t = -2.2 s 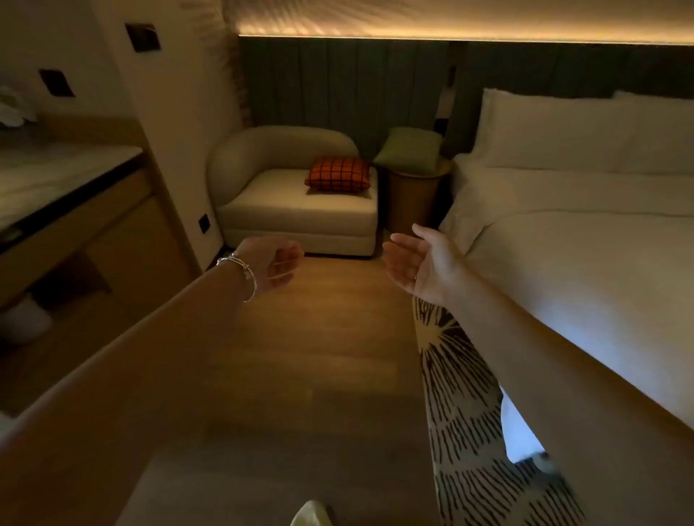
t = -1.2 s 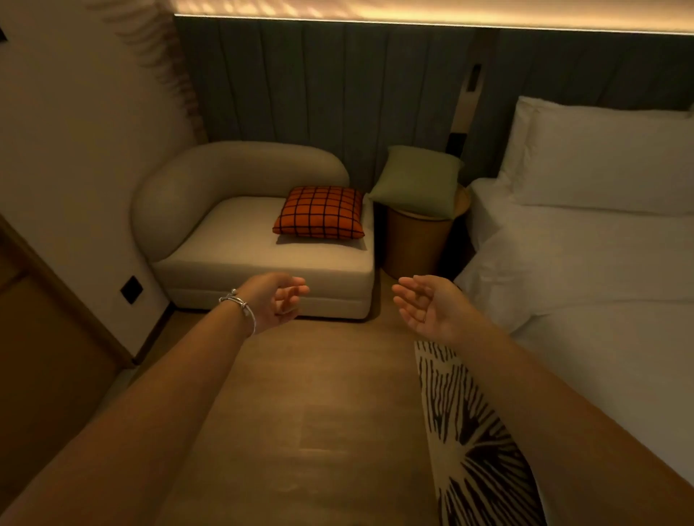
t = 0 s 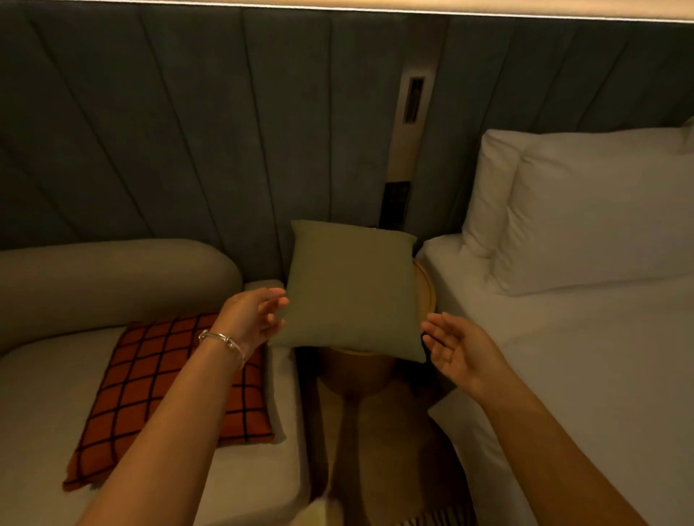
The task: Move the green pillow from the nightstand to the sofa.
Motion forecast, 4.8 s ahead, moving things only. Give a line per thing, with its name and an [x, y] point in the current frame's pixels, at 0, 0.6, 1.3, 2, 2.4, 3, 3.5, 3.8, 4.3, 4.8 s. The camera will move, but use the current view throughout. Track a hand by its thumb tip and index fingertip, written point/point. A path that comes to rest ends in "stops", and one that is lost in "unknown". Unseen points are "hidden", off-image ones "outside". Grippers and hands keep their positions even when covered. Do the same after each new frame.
green pillow: [350, 289] [350, 289] [353, 278] [367, 288] [326, 360] outside outside outside outside outside
left hand: [277, 292]/[284, 292] [312, 224]/[320, 222] [306, 247]/[305, 264] [294, 244]/[293, 262] [201, 323]/[209, 341] outside outside unknown
right hand: [437, 316]/[425, 319] [412, 242]/[409, 244] [396, 253]/[403, 269] [430, 260]/[426, 260] [397, 297]/[395, 296] [346, 497]/[352, 463] outside outside outside outside

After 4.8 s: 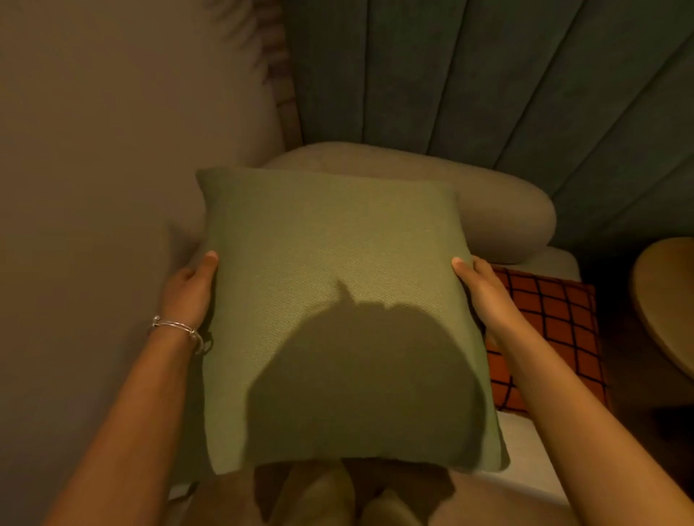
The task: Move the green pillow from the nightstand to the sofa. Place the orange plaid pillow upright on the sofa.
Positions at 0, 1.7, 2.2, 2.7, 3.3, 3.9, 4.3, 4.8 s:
green pillow: [342, 314] [304, 238] hidden hidden [301, 247] stops
right hand: [454, 256]/[453, 251] [367, 190]/[354, 193] unknown

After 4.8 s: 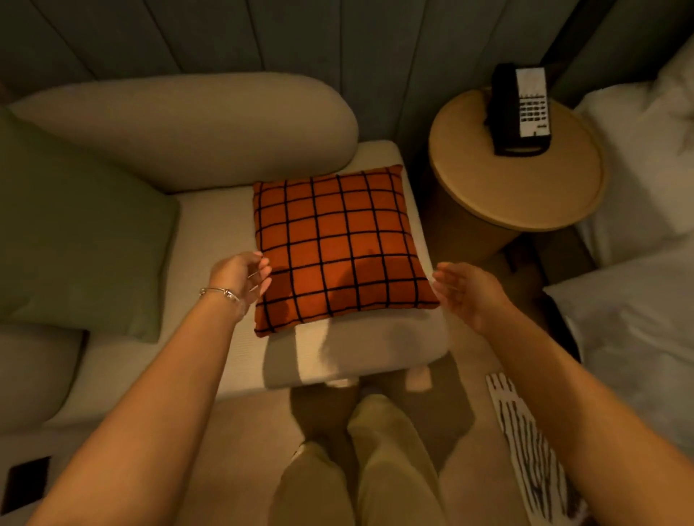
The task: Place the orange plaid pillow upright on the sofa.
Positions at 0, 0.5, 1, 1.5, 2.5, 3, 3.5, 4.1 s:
orange plaid pillow: [338, 247] [335, 248] [336, 250] [311, 233] [93, 212] [128, 207] [135, 226] [156, 229]
left hand: [257, 259]/[261, 257] [272, 235]/[266, 238] [267, 226]/[265, 234] [189, 207]/[210, 205] outside [120, 306]/[110, 290] [152, 285]/[147, 279] [164, 296]/[165, 290]
right hand: [446, 269]/[436, 266] [403, 224]/[402, 227] [388, 214]/[389, 218] [398, 189]/[401, 194] [169, 105]/[149, 113] [164, 126]/[152, 141] [141, 127]/[132, 144] [155, 139]/[149, 148]

